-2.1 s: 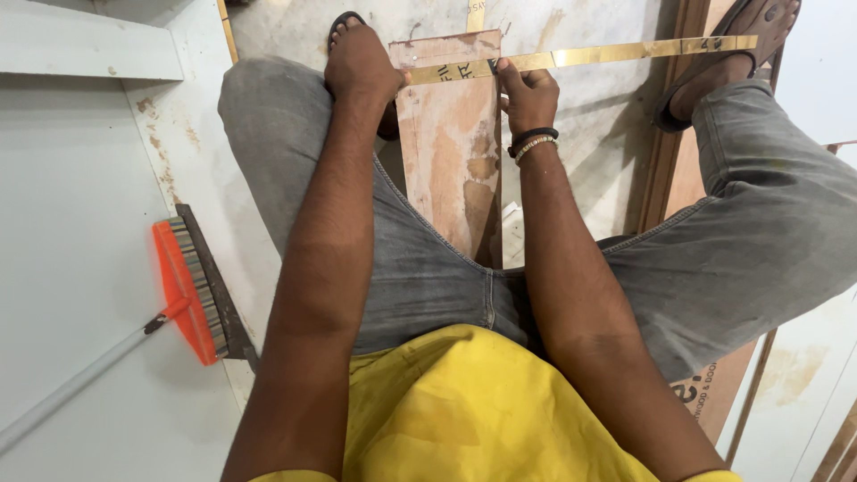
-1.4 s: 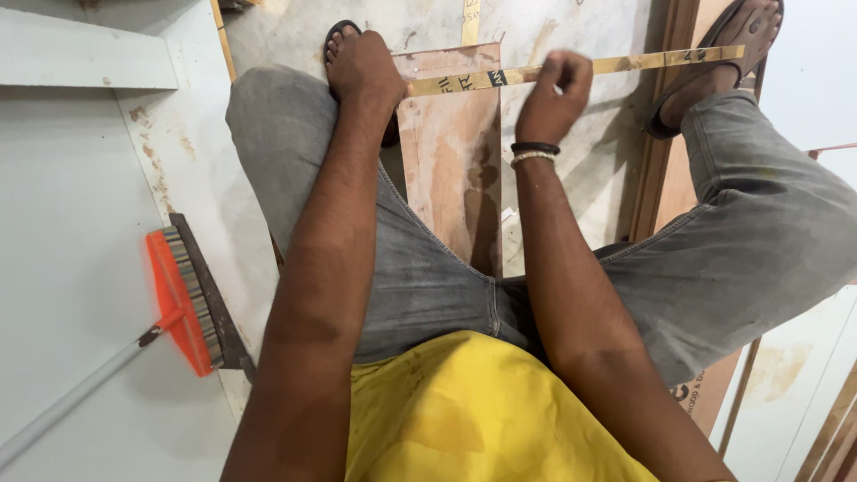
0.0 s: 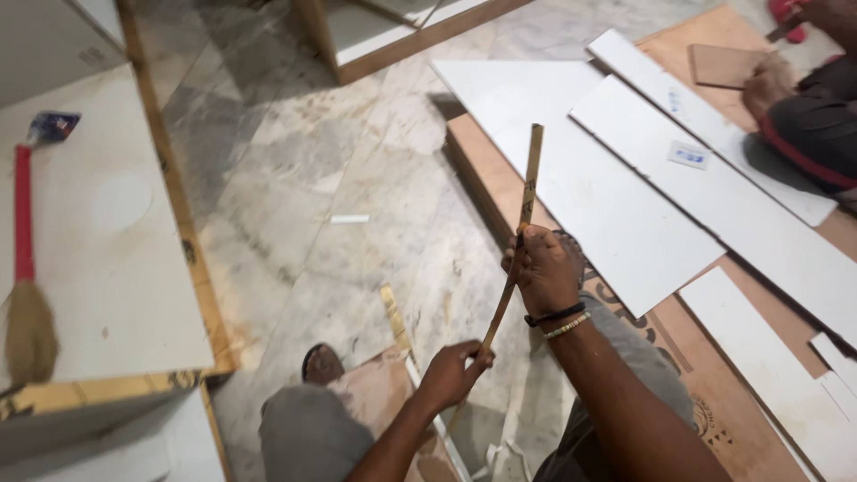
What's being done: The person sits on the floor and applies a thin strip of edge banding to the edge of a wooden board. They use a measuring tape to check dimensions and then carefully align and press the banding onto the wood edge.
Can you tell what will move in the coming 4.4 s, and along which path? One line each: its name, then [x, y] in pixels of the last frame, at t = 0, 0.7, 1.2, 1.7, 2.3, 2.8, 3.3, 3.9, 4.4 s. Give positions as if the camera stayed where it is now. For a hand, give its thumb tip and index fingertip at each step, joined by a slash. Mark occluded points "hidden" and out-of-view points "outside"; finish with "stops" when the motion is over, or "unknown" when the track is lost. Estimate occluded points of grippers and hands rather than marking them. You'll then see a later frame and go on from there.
long gold and grey edge banding strip: [509, 288] [437, 293] [457, 290] [449, 295] [499, 200] [552, 219] [505, 249] [551, 220] [523, 220]
left hand: [490, 358]/[488, 358] [448, 318]/[443, 317] [449, 332]/[450, 337] [451, 336]/[447, 315] [457, 336]/[450, 315] [438, 329]/[426, 314] [403, 301]/[398, 293] [429, 309]/[428, 307] [447, 326]/[447, 320]
right hand: [534, 227]/[522, 236] [465, 289]/[466, 270] [451, 304]/[455, 285] [442, 328]/[462, 312] [465, 284]/[462, 277] [524, 242]/[525, 242] [514, 251]/[515, 250] [517, 242]/[520, 245] [496, 258]/[498, 247]

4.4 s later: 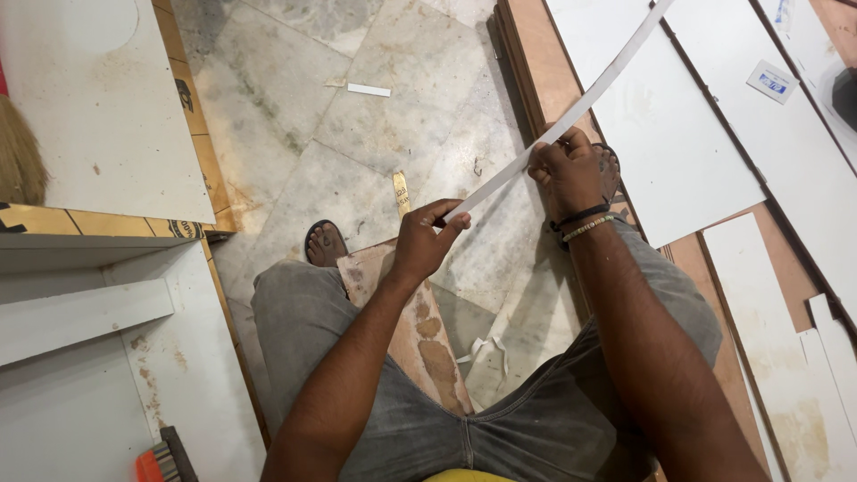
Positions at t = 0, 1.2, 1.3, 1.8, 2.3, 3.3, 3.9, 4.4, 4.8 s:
long gold and grey edge banding strip: [589, 99] [436, 272] [443, 272] [468, 260] [488, 288] [496, 291] [499, 282] [490, 285] [505, 290]
left hand: [469, 215]/[469, 207] [412, 186]/[419, 205] [430, 192]/[436, 205] [437, 195]/[423, 185] [432, 192]/[425, 188] [430, 200]/[419, 189] [431, 185]/[426, 175] [437, 193]/[432, 184] [445, 200]/[436, 185]
right hand: [540, 144]/[544, 131] [447, 224]/[436, 209] [444, 210]/[436, 218] [440, 212]/[445, 230] [442, 216]/[455, 229] [442, 223]/[450, 234] [445, 216]/[454, 222] [447, 227]/[454, 227] [451, 223]/[458, 223]

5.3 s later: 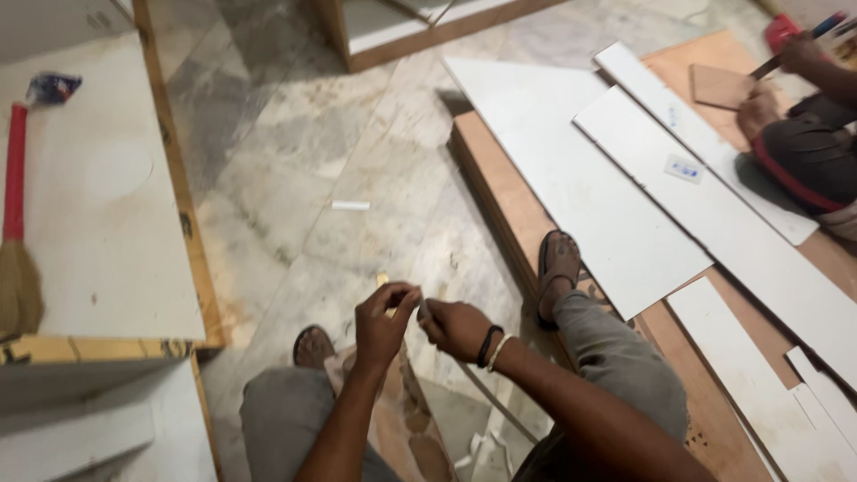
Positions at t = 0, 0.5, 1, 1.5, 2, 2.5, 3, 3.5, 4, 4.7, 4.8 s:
long gold and grey edge banding strip: [473, 378] [461, 376] [433, 344] [421, 344] [425, 349] [409, 348] [413, 344] [409, 350] [416, 345] [405, 345] [405, 345]
left hand: [416, 293]/[413, 288] [425, 296]/[422, 298] [420, 293]/[440, 287] [419, 295]/[428, 295] [419, 299]/[435, 295] [420, 306]/[425, 306] [421, 317]/[425, 320] [421, 332]/[423, 332] [407, 327]/[417, 329] [398, 341]/[410, 350] [398, 340]/[411, 350]
right hand: [422, 319]/[427, 322] [423, 318]/[429, 330] [433, 300]/[425, 322] [425, 312]/[427, 322] [424, 313]/[422, 324] [426, 319]/[433, 320] [430, 321]/[430, 325] [428, 322]/[427, 329] [412, 342]/[409, 319] [401, 357]/[410, 333] [401, 358]/[411, 335]

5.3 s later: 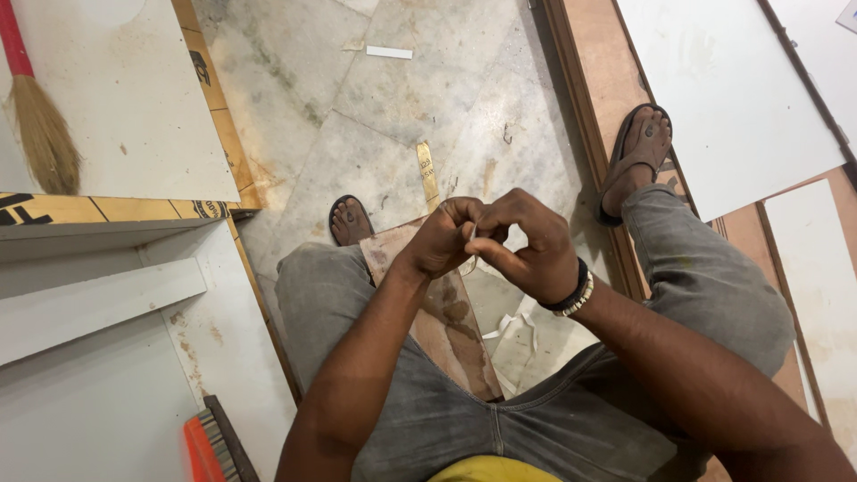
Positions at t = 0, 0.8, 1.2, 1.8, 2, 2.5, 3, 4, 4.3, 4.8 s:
long gold and grey edge banding strip: [473, 254] [475, 259] [474, 265] [479, 274] [482, 271] [482, 271] [480, 270] [485, 279] [490, 279] [494, 279]
left hand: [465, 227]/[479, 235] [465, 221]/[479, 228] [461, 222]/[474, 228] [465, 223]/[480, 232] [463, 227]/[486, 227] [450, 198]/[481, 194] [456, 191]/[476, 188] [467, 198]/[478, 188] [465, 197]/[477, 180] [464, 192]/[479, 183]
right hand: [467, 248]/[483, 228] [470, 238]/[486, 221] [468, 237]/[480, 216] [470, 235]/[476, 225] [464, 233]/[470, 227] [458, 214]/[465, 202] [473, 182]/[482, 171] stops

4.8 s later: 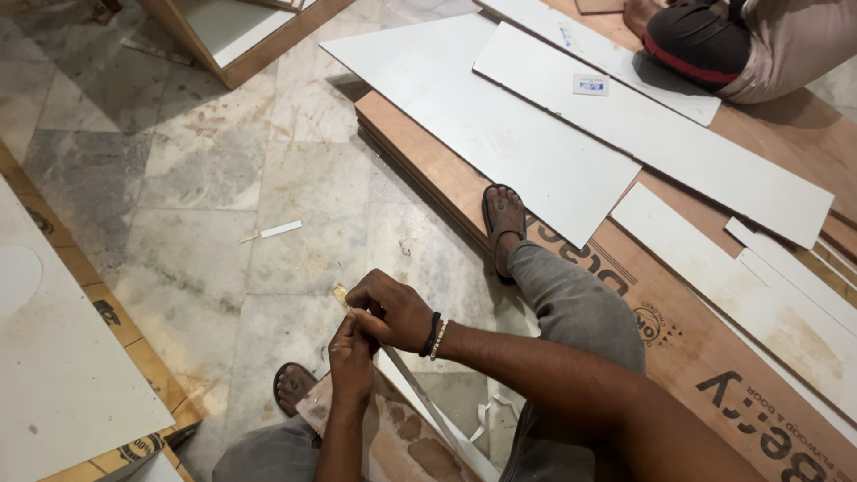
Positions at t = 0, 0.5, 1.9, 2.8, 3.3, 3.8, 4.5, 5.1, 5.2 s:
long gold and grey edge banding strip: [411, 382] [396, 373] [391, 374] [394, 375] [393, 380] [393, 386] [388, 380] [394, 384] [397, 385]
left hand: [358, 320]/[371, 307] [360, 318]/[378, 309] [372, 325]/[381, 311] [375, 330]/[384, 326] [373, 331]/[380, 321] [374, 333]/[380, 321] [362, 329]/[368, 323] [369, 336]/[370, 324] [367, 335]/[370, 326]

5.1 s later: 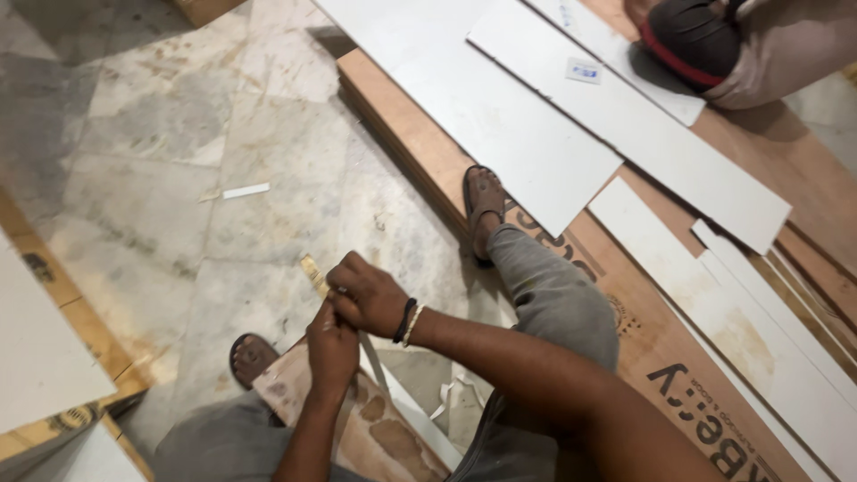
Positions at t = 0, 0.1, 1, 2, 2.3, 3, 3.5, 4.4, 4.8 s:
long gold and grey edge banding strip: [374, 361] [376, 362] [381, 365] [379, 360] [379, 357] [381, 352] [366, 348] [382, 331] [420, 342]
left hand: [349, 309]/[350, 297] [346, 308]/[350, 299] [342, 307]/[353, 296] [353, 306]/[368, 294] [359, 297]/[373, 294] [367, 302]/[379, 291] [350, 288]/[373, 292] [332, 292]/[336, 280] [313, 280]/[330, 288]
right hand: [333, 296]/[334, 283] [332, 297]/[335, 285] [333, 297]/[319, 279] [349, 289]/[334, 279] [351, 285]/[344, 275] [351, 282]/[356, 274] [343, 270]/[351, 273] [341, 294]/[335, 280] [335, 307]/[326, 287]

